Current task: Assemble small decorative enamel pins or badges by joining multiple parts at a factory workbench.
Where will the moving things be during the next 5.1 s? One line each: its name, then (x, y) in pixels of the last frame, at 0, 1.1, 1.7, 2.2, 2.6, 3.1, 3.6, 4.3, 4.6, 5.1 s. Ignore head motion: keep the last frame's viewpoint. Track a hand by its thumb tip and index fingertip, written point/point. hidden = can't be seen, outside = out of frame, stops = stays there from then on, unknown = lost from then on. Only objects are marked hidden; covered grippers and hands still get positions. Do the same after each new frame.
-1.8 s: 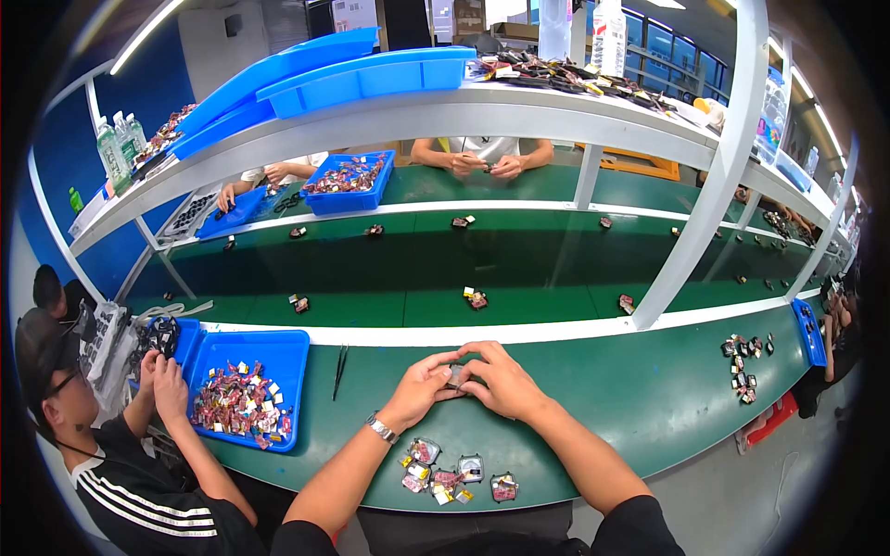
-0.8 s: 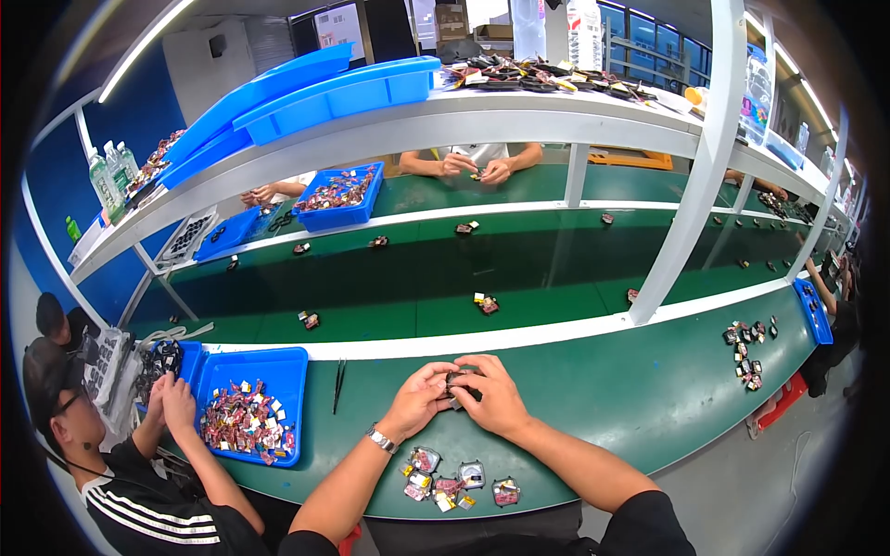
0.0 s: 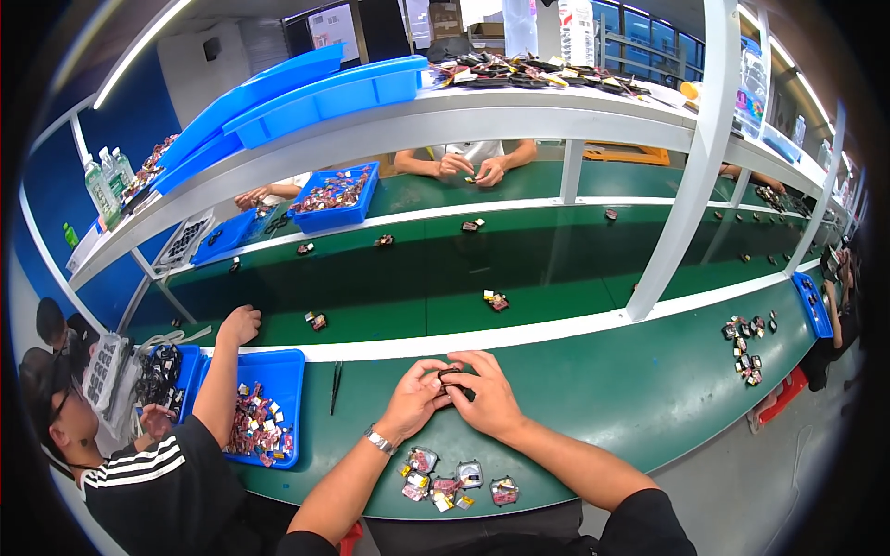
small black module with pink circuit board: (451, 379) (449, 379) (448, 377) (450, 378) (447, 380) (449, 379) (446, 376) (448, 375) (444, 365) (490, 418)
small black module with pink circuit board: (496, 300) (496, 300) (496, 300) (496, 300) (496, 300) (496, 300) (496, 300) (496, 300) (496, 300) (572, 286)
right hand: (454, 389)/(448, 377) (457, 391)/(451, 379) (453, 390)/(450, 378) (454, 388)/(451, 378) (454, 391)/(449, 381) (454, 390)/(447, 378) (455, 382)/(451, 372) (454, 386)/(450, 373) (454, 372)/(452, 354) (559, 291)/(578, 270)

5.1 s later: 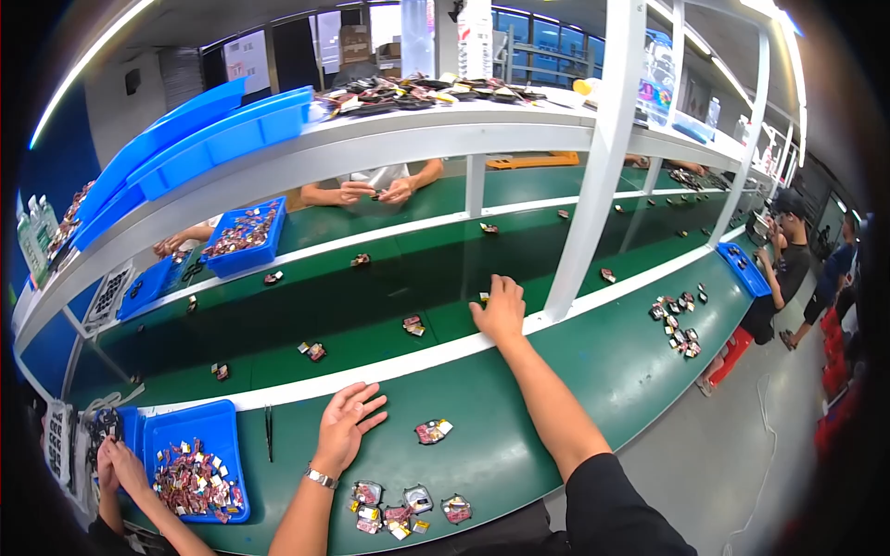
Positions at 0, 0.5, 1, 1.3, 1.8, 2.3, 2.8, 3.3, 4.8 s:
small black module with pink circuit board: (484, 299) (433, 360) (427, 414) (445, 400) (436, 406) (304, 414) (310, 418) (310, 419) (317, 413)
left hand: (361, 404)/(364, 386) (362, 405)/(374, 394) (356, 408)/(361, 393) (361, 405)/(356, 387) (352, 410)/(346, 390) (357, 414)/(360, 395) (363, 417)/(368, 399) (364, 422)/(366, 399) (353, 416)/(357, 400)
right hand: (475, 305)/(491, 282) (441, 367)/(432, 331) (376, 412)/(368, 397) (380, 409)/(372, 397) (367, 412)/(368, 404) (378, 415)/(370, 405) (381, 421)/(377, 412) (375, 421)/(373, 416) (368, 422)/(358, 412)

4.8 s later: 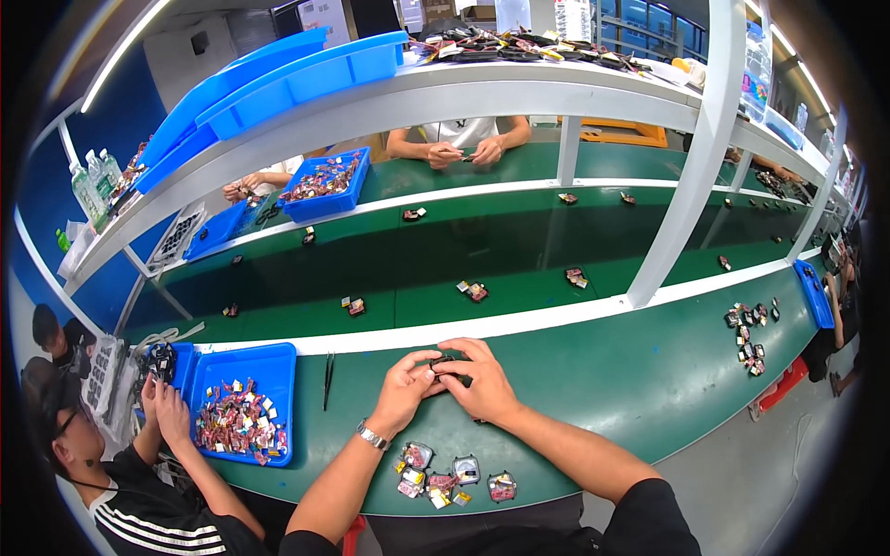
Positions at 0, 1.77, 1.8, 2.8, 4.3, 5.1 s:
small black module with pink circuit board: (435, 368) (417, 364) (422, 364) (430, 376) (437, 378) (429, 375)

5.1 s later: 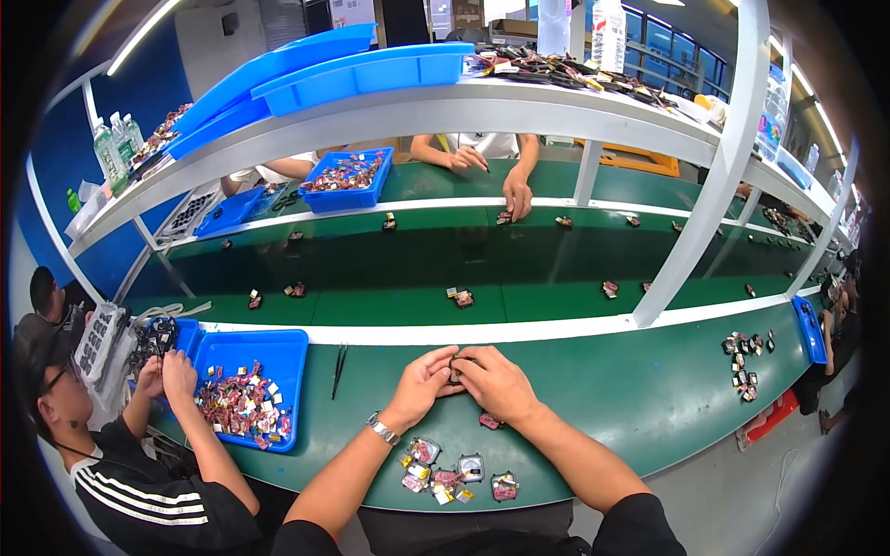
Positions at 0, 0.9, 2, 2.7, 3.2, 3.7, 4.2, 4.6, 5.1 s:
small black module with pink circuit board: (455, 370) (466, 373) (473, 365) (487, 367) (476, 367) (464, 368) stops
left hand: (449, 370)/(459, 351) (452, 379)/(462, 359) (444, 371)/(449, 358) (441, 374)/(444, 361) (444, 368)/(450, 354) stops

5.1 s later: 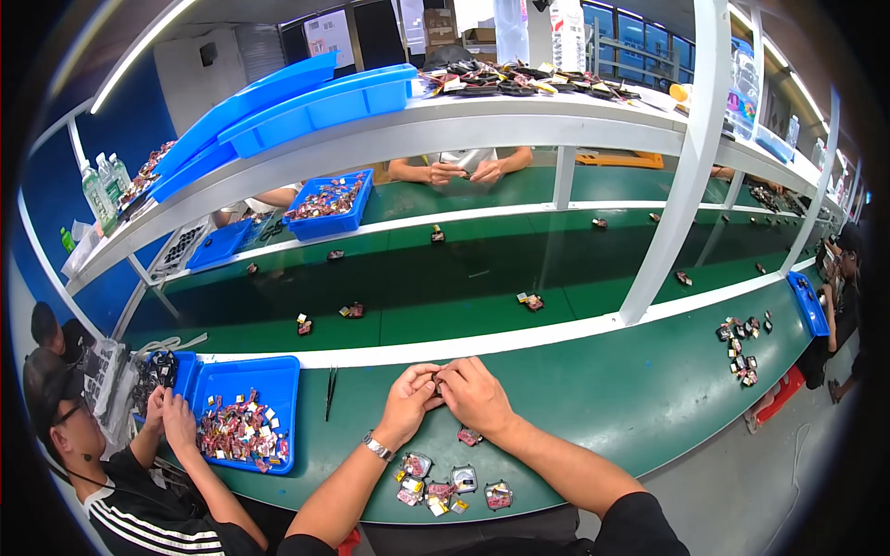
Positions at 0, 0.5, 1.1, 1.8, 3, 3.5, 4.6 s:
small black module with pink circuit board: (438, 382) (465, 382) (476, 327) (552, 310) stops
small black module with pink circuit board: (531, 300) (531, 300) (531, 300) (566, 296) (399, 395) (412, 394) (418, 395)
right hand: (446, 387)/(443, 377) (445, 384)/(445, 372) (472, 327)/(474, 320) (553, 307)/(567, 288) (447, 389)/(436, 376) (447, 396)/(441, 385) (438, 396)/(434, 388)

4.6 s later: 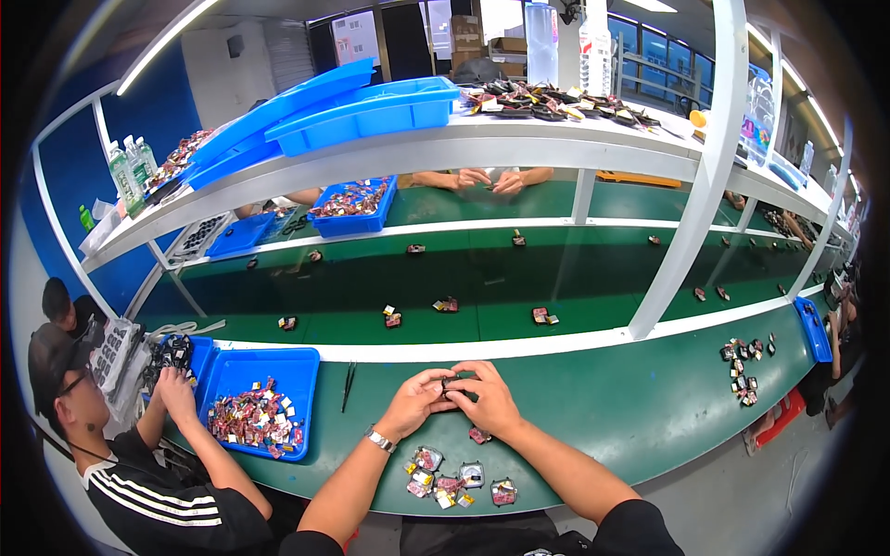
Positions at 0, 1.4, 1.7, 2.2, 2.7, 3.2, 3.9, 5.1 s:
small black module with pink circuit board: (449, 386) (448, 384) (451, 382) (447, 384) (446, 385) (455, 392) (500, 328) (512, 318)
small black module with pink circuit board: (445, 304) (445, 304) (445, 304) (445, 304) (445, 304) (445, 304) (445, 304) (475, 334)
left hand: (441, 385)/(452, 374) (438, 383)/(446, 371) (441, 383)/(449, 372) (441, 383)/(447, 369) (443, 383)/(450, 372) (446, 386)/(451, 375) (445, 385)/(447, 369) (388, 532)/(395, 532)
right hand: (455, 395)/(451, 387) (451, 394)/(444, 382) (453, 393)/(446, 383) (455, 387)/(454, 379) (452, 386)/(453, 378) (455, 384)/(456, 375) (506, 321)/(509, 317) (539, 369)/(543, 360)

